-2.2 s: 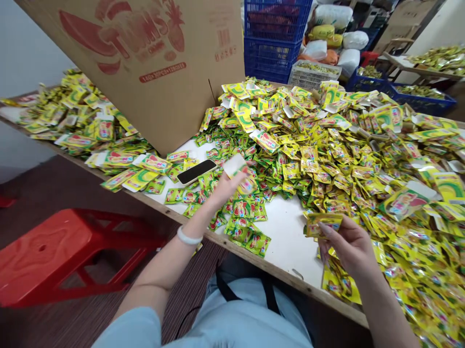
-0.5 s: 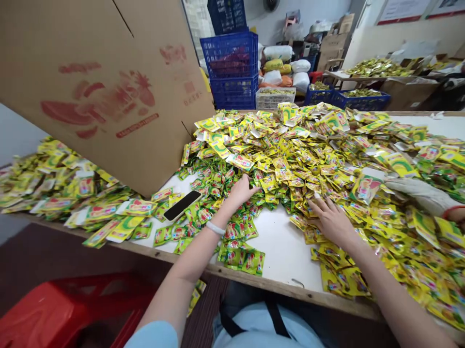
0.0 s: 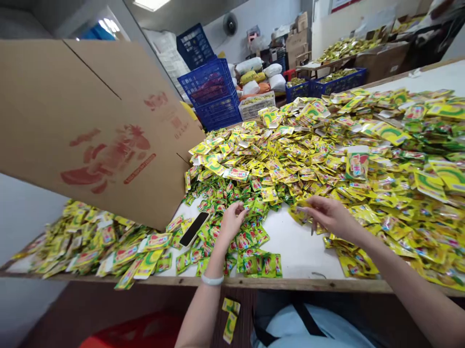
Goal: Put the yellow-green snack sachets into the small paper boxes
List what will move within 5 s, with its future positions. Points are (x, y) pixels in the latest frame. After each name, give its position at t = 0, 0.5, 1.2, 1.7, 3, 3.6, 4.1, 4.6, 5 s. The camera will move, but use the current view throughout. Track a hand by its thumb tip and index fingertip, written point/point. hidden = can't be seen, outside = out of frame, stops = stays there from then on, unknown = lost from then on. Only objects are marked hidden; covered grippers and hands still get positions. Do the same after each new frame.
stack of yellow-green sachets: (299, 212) (263, 230) (286, 214) (298, 209) (275, 226) hidden hidden hidden hidden
small watermelon-print paper box: (236, 174) (236, 174) (236, 174) hidden (268, 231) (273, 238) hidden hidden hidden
stack of yellow-green sachets: hidden hidden hidden hidden hidden hidden (285, 240) (296, 231) (279, 203)
left hand: (249, 208)/(246, 209) (255, 226)/(254, 222) (281, 214)/(275, 214) unknown
right hand: (306, 210)/(306, 214) (261, 225)/(265, 227) (283, 212)/(277, 208) (293, 206)/(295, 213) (282, 237)/(274, 241) (281, 229)/(279, 233) (289, 240)/(293, 233) (298, 231)/(300, 233) (283, 202)/(284, 206)

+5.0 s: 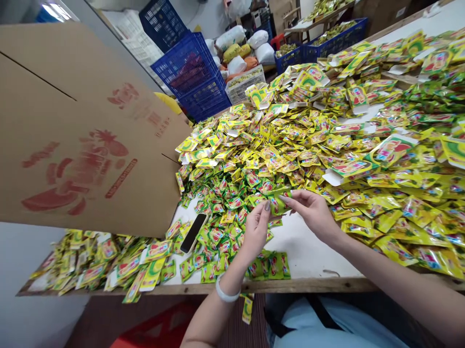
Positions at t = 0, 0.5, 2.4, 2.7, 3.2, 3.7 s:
stack of yellow-green sachets: (278, 201) (279, 200) (289, 197) (282, 206) (287, 224) (293, 224)
small watermelon-print paper box: hidden hidden hidden (271, 228) (279, 242) (285, 237)
right hand: (282, 200)/(284, 203) (285, 198)/(292, 199) (288, 205)/(287, 205) (281, 211)/(276, 210) (288, 229)/(280, 229) (298, 227)/(293, 229)

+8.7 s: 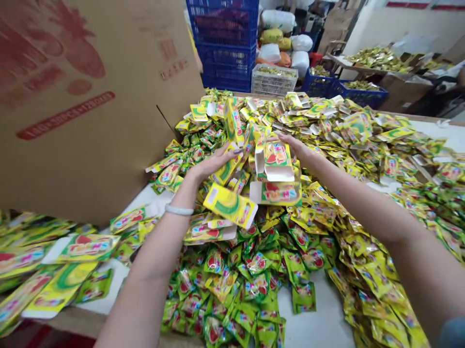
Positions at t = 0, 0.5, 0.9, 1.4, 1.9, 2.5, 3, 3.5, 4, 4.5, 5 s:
bunch of small paper boxes: (251, 179) (255, 201) (260, 234) stops
stack of yellow-green sachets: hidden hidden hidden (353, 293) outside (351, 346) outside outside outside hidden hidden
small watermelon-print paper box: hidden (260, 301) (260, 301) (260, 301) (260, 301) (260, 301) (284, 336) outside outside outside hidden

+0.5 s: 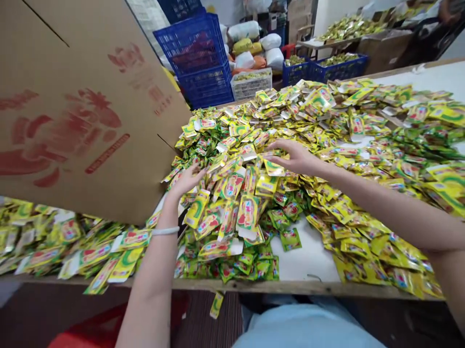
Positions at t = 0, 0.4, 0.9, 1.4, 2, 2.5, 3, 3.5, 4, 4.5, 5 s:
bunch of small paper boxes: (236, 180) (236, 195) stops
stack of yellow-green sachets: hidden hidden (321, 225) (306, 258) (311, 253) (306, 253) (308, 264) (311, 276) hidden hidden hidden
small watermelon-print paper box: (248, 215) (248, 215) (248, 215) (248, 215) (248, 215) (265, 239) (283, 264) (304, 294) (315, 297) hidden hidden

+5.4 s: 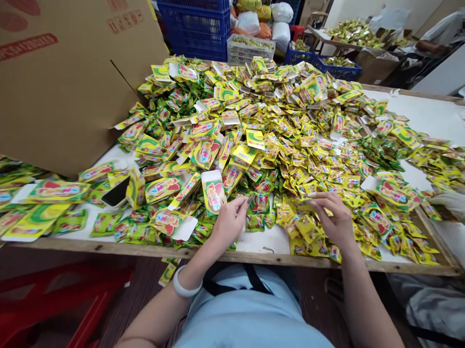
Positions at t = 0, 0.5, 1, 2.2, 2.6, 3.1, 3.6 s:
small watermelon-print paper box: (214, 191) (214, 191) (213, 195) (256, 245) (255, 246) (257, 250) hidden
stack of yellow-green sachets: (304, 202) (268, 210) (273, 221) (271, 237) (270, 237) (270, 240) hidden
left hand: (250, 201)/(254, 211) (268, 215)/(269, 210) (241, 209)/(223, 194) (276, 265)/(270, 216) (276, 266)/(268, 215) (278, 276)/(269, 217) (271, 246)/(271, 213)
right hand: (310, 205)/(307, 210) (280, 207)/(279, 216) (266, 225)/(266, 226) (280, 244)/(265, 250) (278, 245)/(270, 243) (279, 251)/(270, 252) unknown

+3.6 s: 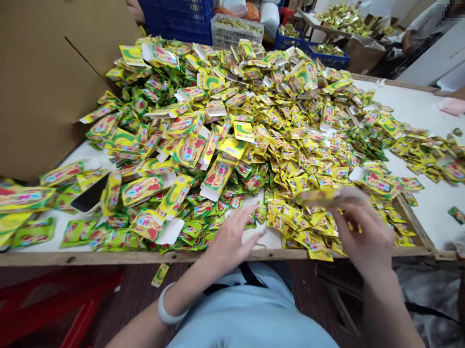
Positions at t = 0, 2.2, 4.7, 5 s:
small watermelon-print paper box: (175, 195) (216, 228) hidden hidden
left hand: (263, 245)/(262, 211) (229, 232)/(188, 186) (262, 219)/(255, 205) (258, 218)/(255, 215)

